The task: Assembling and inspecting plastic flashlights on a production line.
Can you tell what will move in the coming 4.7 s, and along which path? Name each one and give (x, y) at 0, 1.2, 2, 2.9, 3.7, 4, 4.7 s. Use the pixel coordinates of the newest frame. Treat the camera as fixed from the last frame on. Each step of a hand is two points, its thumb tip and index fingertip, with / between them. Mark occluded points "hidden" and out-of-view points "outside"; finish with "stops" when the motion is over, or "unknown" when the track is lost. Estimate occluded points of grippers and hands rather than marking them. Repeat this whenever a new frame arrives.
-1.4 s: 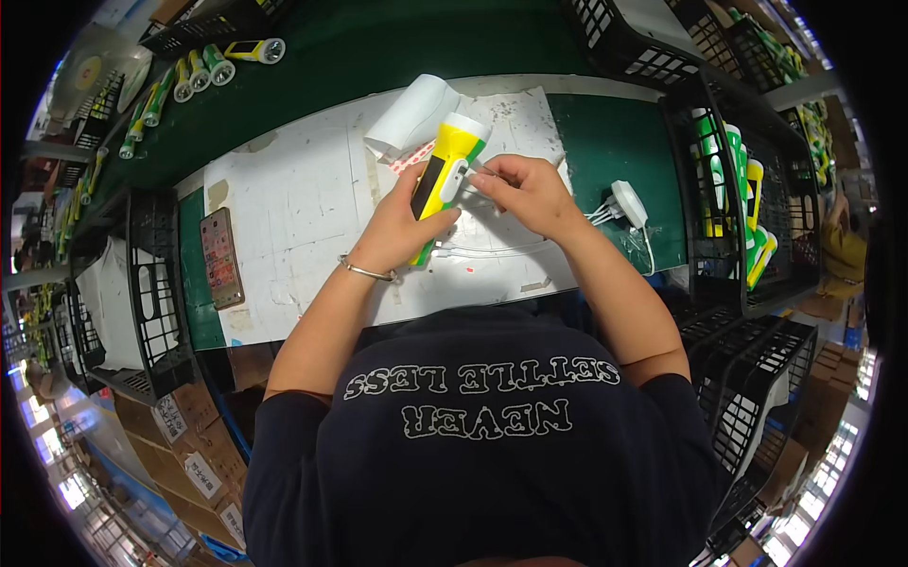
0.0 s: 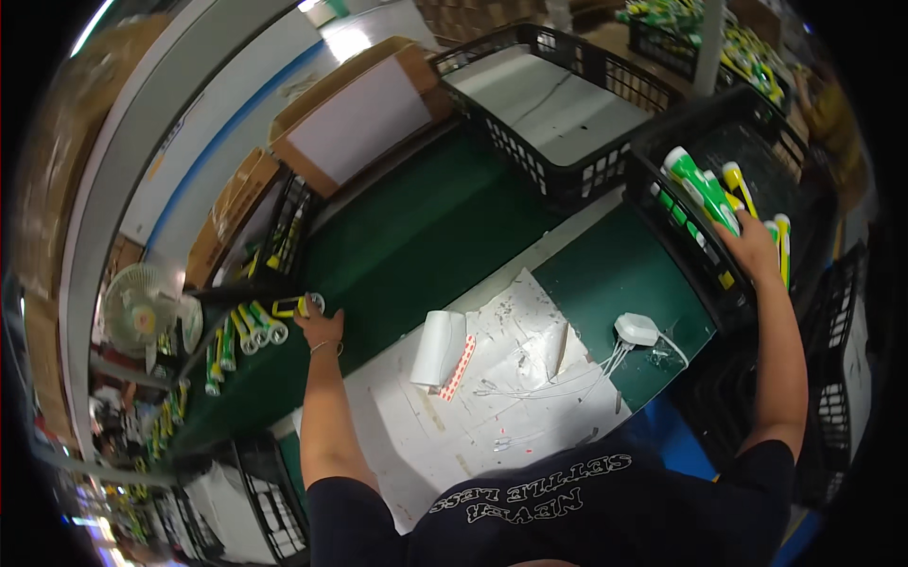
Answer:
green and yellow flashlight: (295, 306) (442, 375) (461, 396) (454, 398) (480, 419) (463, 406) (473, 384)
left hand: (339, 314)/(303, 294) (393, 354)/(423, 319) (442, 372)/(472, 373) (409, 378)/(454, 367) (453, 457)/(447, 432) (476, 444)/(456, 410) (493, 418)/(462, 385)
right hand: (718, 225)/(734, 217) (505, 387)/(483, 405) (520, 421)/(517, 434) (515, 481)/(528, 466) (531, 411)/(502, 364) (498, 391)/(487, 359) (498, 385)/(505, 383)

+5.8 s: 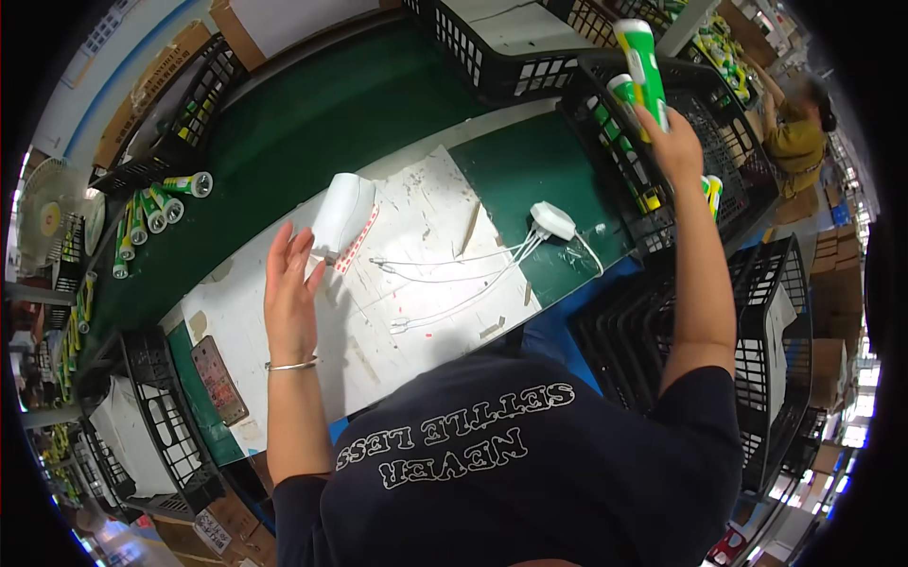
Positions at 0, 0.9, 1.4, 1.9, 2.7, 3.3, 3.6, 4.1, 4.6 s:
green and yellow flashlight: (645, 78) (660, 121) (659, 123) (659, 123) (659, 123) (659, 123) (659, 123) hidden hidden
green and yellow flashlight: (187, 184) (189, 180) (184, 189) (329, 216) (369, 267) (410, 310) (408, 310) (395, 292) (378, 284)
left hand: (293, 257)/(289, 225) (218, 201)/(193, 183) (207, 193)/(187, 175) (294, 193)/(306, 179) (355, 231)/(387, 234) (405, 226)/(412, 222) (404, 230)/(415, 222) (389, 254)/(401, 249) (360, 247)/(385, 238)
right hand: (637, 111)/(650, 120) (662, 150)/(681, 143) (684, 117)/(689, 109) (383, 271)/(377, 240) (411, 298)/(417, 296) (416, 354)/(422, 361) (415, 359)/(429, 367) (421, 318)/(425, 343) (421, 307)/(427, 303)

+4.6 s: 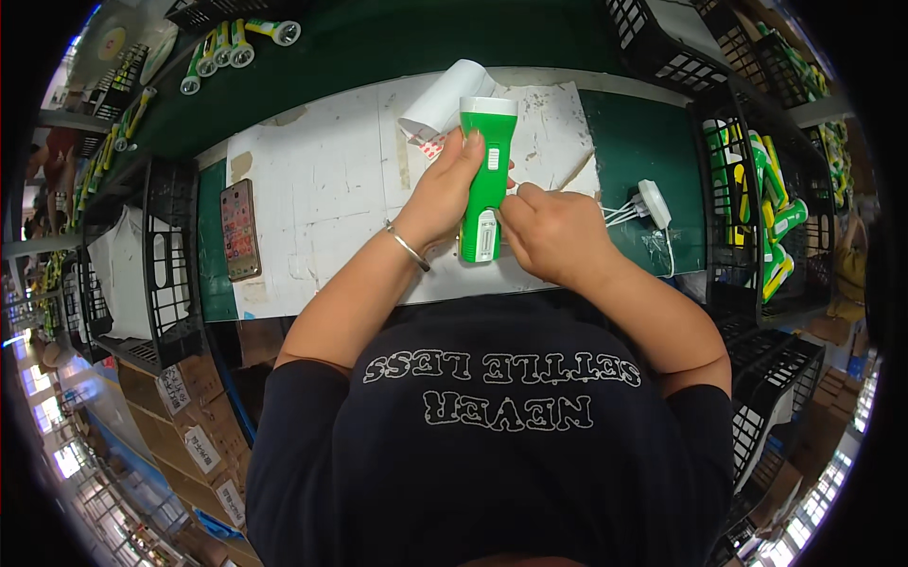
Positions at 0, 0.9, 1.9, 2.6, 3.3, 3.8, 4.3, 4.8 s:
green and yellow flashlight: (485, 177) (476, 200) (439, 189) (470, 172) (489, 164) (492, 175) (491, 206) (497, 223)
white charging cable: (613, 213) (613, 213) (613, 213) (565, 202) (570, 210) (572, 214) (559, 196) (559, 196)
left hand: (472, 135)/(496, 139) (505, 184)/(492, 152) (456, 218)/(439, 177) (487, 197)/(466, 157) (484, 200)/(474, 145) (492, 211)/(473, 152) (485, 198)/(507, 189) (517, 222)/(523, 203)
right hand: (509, 224)/(518, 222) (537, 135)/(542, 141) (493, 175)/(496, 163) (513, 174)/(511, 159) (512, 181)/(523, 200) (518, 193)/(528, 212) (545, 117)/(529, 122) (502, 129)/(517, 159)

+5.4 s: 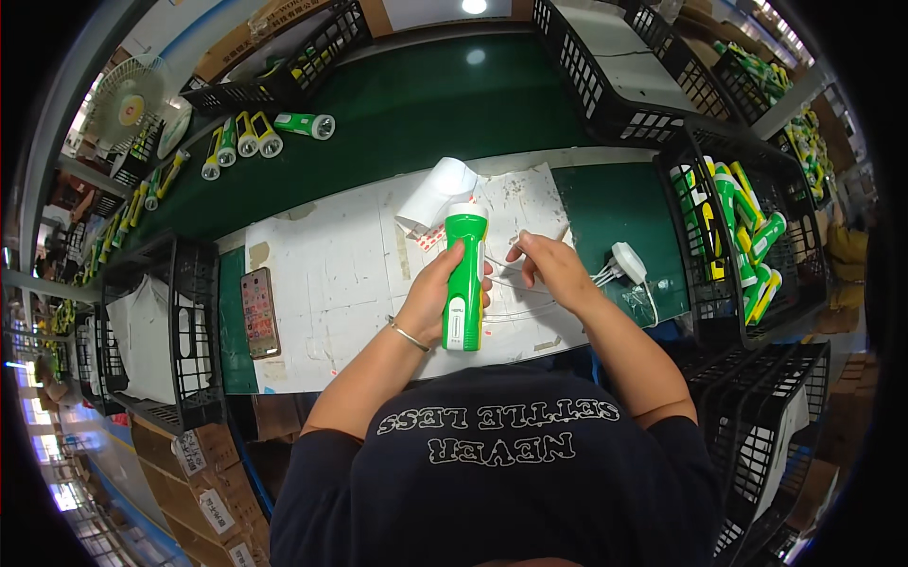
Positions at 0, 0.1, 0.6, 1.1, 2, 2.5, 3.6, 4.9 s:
green and yellow flashlight: (464, 276) (464, 273) (490, 231) (727, 204) (716, 205) stops
green and yellow flashlight: (304, 125) (304, 125) (304, 125) (311, 120) (420, 189) (461, 248) (456, 245) (438, 284)
left hand: (455, 243)/(477, 255) (454, 238)/(476, 250) (420, 206)/(462, 186) (362, 149)/(338, 123) (370, 138)/(373, 109) (451, 209)/(470, 214) (429, 206)/(465, 210) (456, 310)/(450, 271)
right hand: (526, 238)/(510, 263) (521, 245)/(508, 270) (532, 301)/(545, 273) (733, 224)/(741, 236) (505, 259)/(490, 231) (471, 300)/(483, 315) (483, 343)/(506, 333) (487, 272)/(473, 218)

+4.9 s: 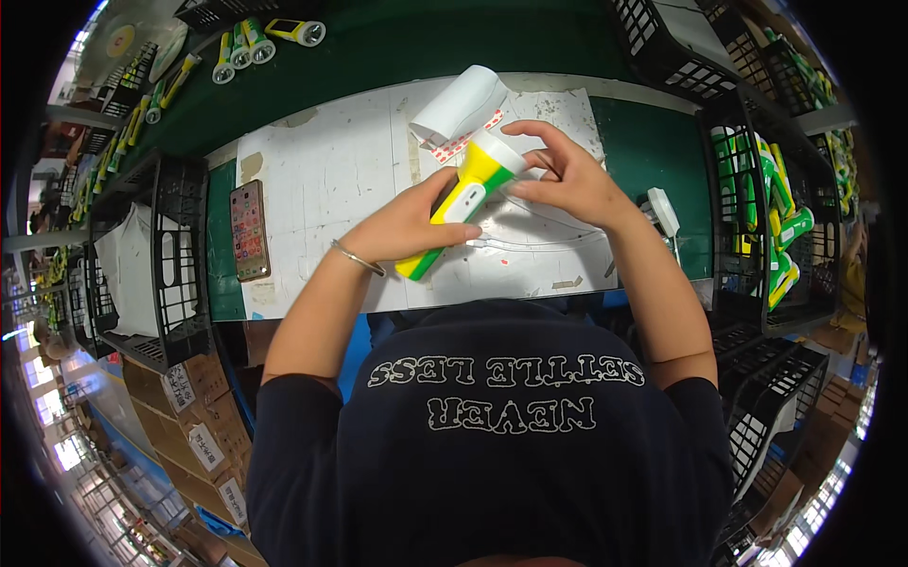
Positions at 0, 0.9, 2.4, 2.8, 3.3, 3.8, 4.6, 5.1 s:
green and yellow flashlight: (458, 203) (494, 152) (769, 198) (772, 190) hidden hidden hidden hidden
green and yellow flashlight: (295, 31) (295, 31) (316, 30) (314, 14) (521, 103) (498, 165) (473, 157) (485, 185)
white charging cable: (556, 220) (576, 210) (561, 223) stops
left hand: (476, 235)/(470, 190) (498, 195)/(478, 139) (346, 42)/(322, 16) (327, 32)/(311, 5) (467, 69)/(497, 64) (484, 124)/(507, 134) (443, 105)/(486, 123) (505, 158)/(503, 146)
right hand: (517, 196)/(505, 133) (521, 177)/(528, 184) (759, 220)/(769, 242) (791, 212)/(799, 221) (543, 179)/(524, 173) (526, 209)/(516, 216) (510, 307)/(528, 296) (545, 158)/(579, 173)

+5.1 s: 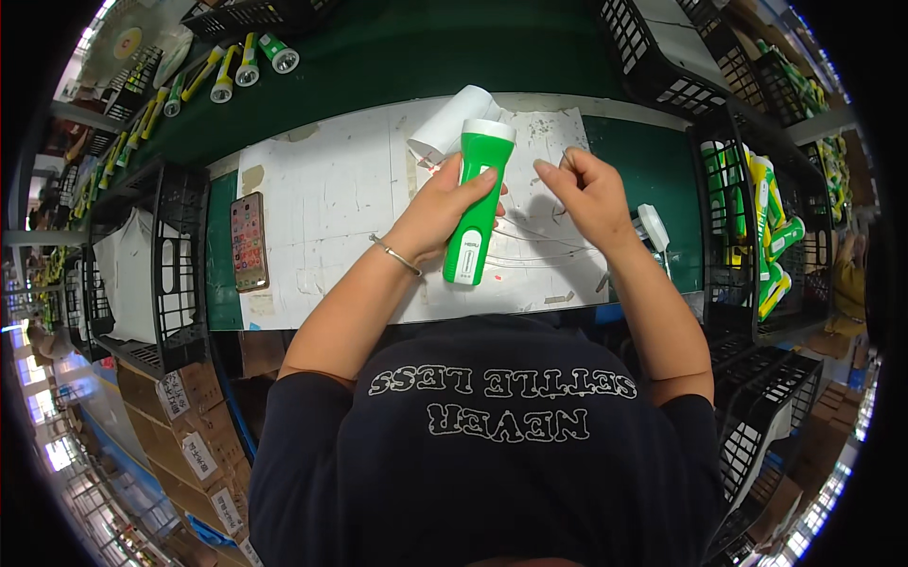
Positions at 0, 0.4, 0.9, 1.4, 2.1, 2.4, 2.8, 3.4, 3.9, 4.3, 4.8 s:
green and yellow flashlight: (477, 203) (492, 200) (477, 208) (448, 185) (489, 175) (473, 153) (590, 160) (751, 190) (759, 199) (770, 198) (770, 198)
green and yellow flashlight: (278, 54) (278, 54) (278, 54) (278, 54) (278, 54) (278, 54) (278, 54) (297, 53) (278, 56) (393, 70) (494, 151)
white charging cable: (553, 238) (553, 238) (553, 238) (554, 226) (570, 227) (572, 224) (541, 228) stops
left hand: (497, 176)/(496, 165) (499, 231)/(499, 177) (435, 257)/(432, 217) (463, 222)/(443, 181) (486, 214)/(465, 164) (480, 193)/(454, 153) (457, 128)/(469, 98) (325, 68)/(304, 43) (281, 67)/(270, 43) (343, 37)/(392, 39) (460, 123)/(508, 128)
right hand: (535, 176)/(568, 190) (520, 213)/(519, 168) (539, 226)/(527, 161) (496, 191)/(499, 186) (511, 187)/(516, 190) (521, 190)/(526, 190) (601, 215)/(614, 187) (746, 221)/(767, 225) (762, 228)/(786, 225) (709, 169)/(713, 156) (516, 220)/(476, 237)

